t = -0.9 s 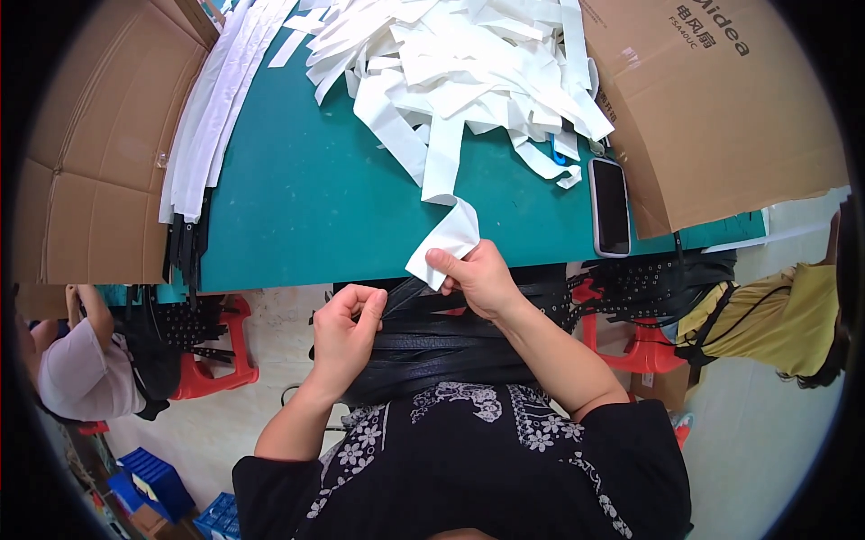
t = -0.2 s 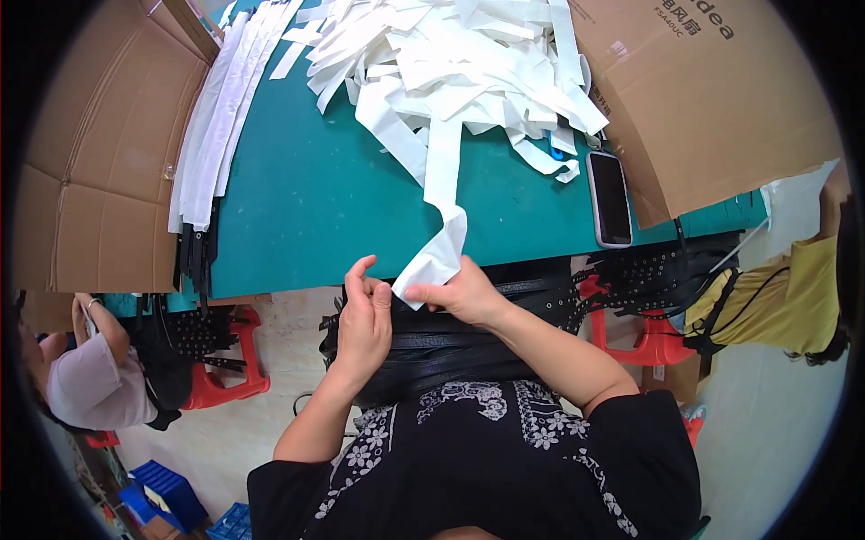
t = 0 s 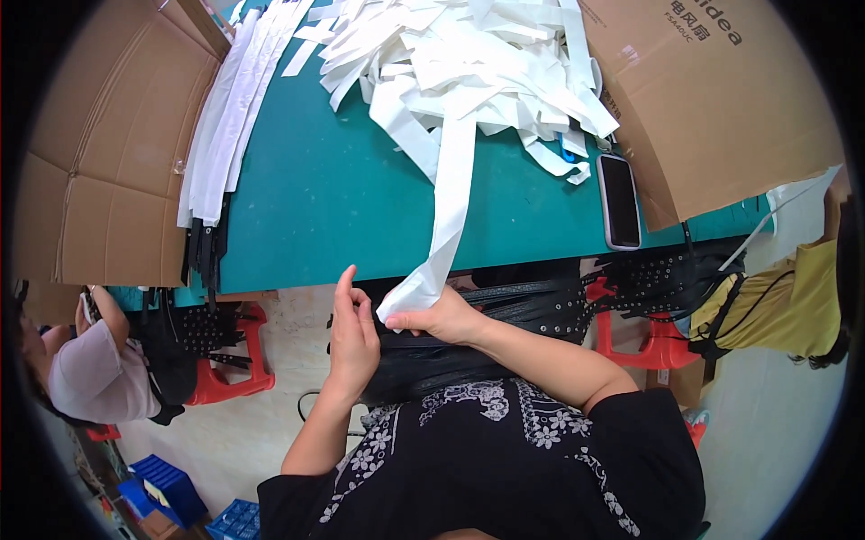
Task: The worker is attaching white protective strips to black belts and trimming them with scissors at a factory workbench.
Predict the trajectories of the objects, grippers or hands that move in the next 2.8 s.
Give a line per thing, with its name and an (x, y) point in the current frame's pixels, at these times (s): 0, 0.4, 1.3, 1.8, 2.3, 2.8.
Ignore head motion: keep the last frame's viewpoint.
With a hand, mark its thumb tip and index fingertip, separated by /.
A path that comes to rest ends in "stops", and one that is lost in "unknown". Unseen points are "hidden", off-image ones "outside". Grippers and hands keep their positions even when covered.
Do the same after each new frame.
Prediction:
white protective sleeve: (451, 197) (425, 209) (396, 218) (397, 221) (390, 223) (373, 224)
black belt with eyelets: (380, 327) (345, 315) (326, 344) (327, 347) (318, 360) (317, 376)
left hand: (363, 303)/(349, 272) (331, 317)/(303, 283) (316, 341)/(325, 353) (319, 341)/(329, 354) (313, 357)/(321, 366) (316, 391)/(323, 388)
right hand: (390, 317)/(392, 303) (353, 317)/(355, 311) (338, 314)/(339, 313) (321, 338)/(324, 337) (322, 348)/(322, 343) (313, 360)/(317, 359)

